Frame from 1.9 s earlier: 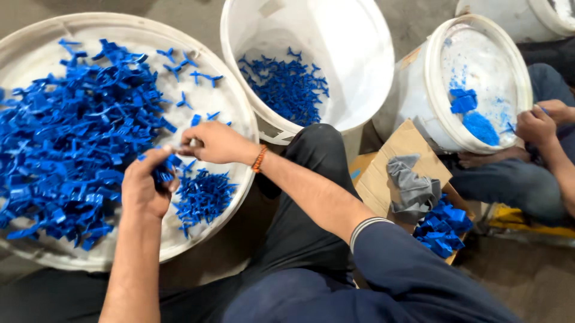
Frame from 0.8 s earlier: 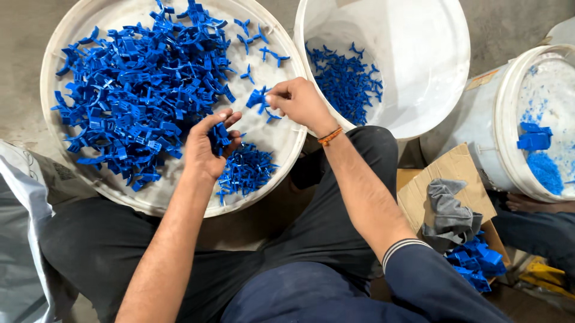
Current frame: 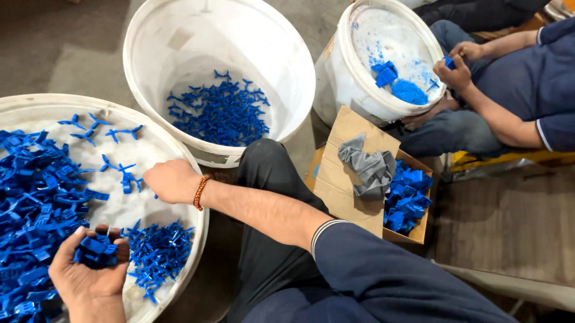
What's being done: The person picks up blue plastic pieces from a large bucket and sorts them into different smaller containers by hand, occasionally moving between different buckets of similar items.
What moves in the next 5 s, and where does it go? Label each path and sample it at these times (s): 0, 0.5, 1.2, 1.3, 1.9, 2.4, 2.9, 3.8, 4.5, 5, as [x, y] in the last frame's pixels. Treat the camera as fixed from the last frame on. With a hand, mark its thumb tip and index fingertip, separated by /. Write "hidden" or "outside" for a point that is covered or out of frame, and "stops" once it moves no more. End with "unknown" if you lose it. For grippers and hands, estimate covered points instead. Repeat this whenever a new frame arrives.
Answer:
first handful of blue plastic clips: [96, 250] [105, 246] [98, 254] [98, 253] [102, 249] [103, 241] [108, 240] [224, 100] hidden hidden
left hand: [79, 233]/[88, 232] [82, 229]/[97, 225] [83, 235]/[92, 226] [84, 234]/[93, 226] [93, 232]/[98, 219] [90, 226]/[97, 220] [95, 227]/[104, 221] [222, 68]/[222, 74] [139, 197]/[85, 189] [117, 230]/[112, 224]
right hand: [159, 190]/[158, 184] [108, 231]/[110, 230] [129, 198]/[122, 196] [127, 196]/[120, 193] [128, 187]/[120, 182] [112, 213]/[109, 203] [163, 183]/[165, 176] [145, 204]/[133, 190] [125, 218]/[121, 215] [110, 218]/[116, 224]

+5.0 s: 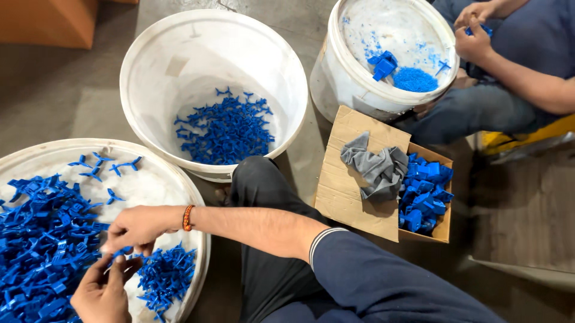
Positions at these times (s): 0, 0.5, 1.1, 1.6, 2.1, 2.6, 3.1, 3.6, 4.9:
left hand: [121, 260]/[118, 254] [125, 267]/[123, 267] [143, 283]/[142, 271] [147, 288]/[142, 279] [117, 260]/[100, 255] [158, 265]/[147, 263] [153, 269]/[138, 269] [114, 260]/[97, 259] [66, 267]/[74, 265]
right hand: [109, 252]/[118, 255] [113, 249]/[115, 242] [162, 152]/[169, 135] [134, 221]/[134, 208] [108, 206]/[100, 200] [118, 272]/[66, 246] [124, 227]/[116, 225] [114, 239]/[107, 227] [83, 248]/[88, 253]

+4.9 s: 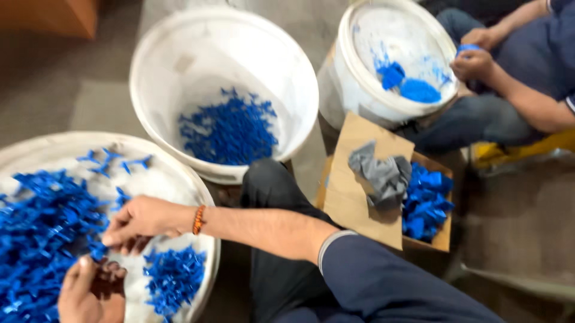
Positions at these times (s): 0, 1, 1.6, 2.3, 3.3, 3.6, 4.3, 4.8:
second handful of blue plastic clips: hidden [100, 284] [116, 272] [101, 260] [122, 266] [115, 270] [127, 269] [135, 269]
blue plastic clip: hidden hidden hidden [129, 198] [129, 198] [129, 198] [139, 205] [159, 207]
left hand: [79, 263]/[86, 261] [90, 267]/[99, 267] [105, 260]/[110, 256] [96, 253]/[101, 240] [96, 254]/[119, 245] [57, 275]/[111, 244] [111, 250]/[123, 258] [119, 251]/[126, 250]
right hand: [102, 242]/[106, 248] [134, 235]/[129, 220] [115, 251]/[115, 247] [112, 215]/[110, 216] [145, 222]/[135, 217] [143, 225]/[137, 220] [136, 225]/[119, 216] [154, 220]/[141, 210]

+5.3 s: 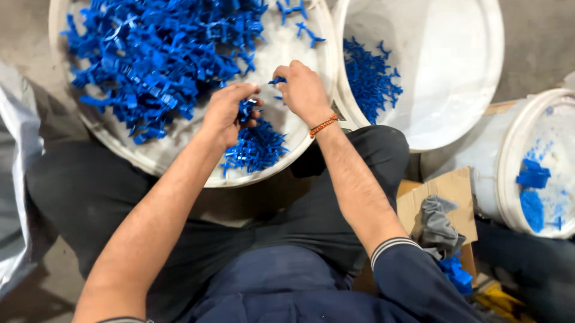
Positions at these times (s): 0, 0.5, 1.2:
right hand: [277, 87]/[275, 77] [300, 52]/[307, 25] [285, 79]/[284, 68]

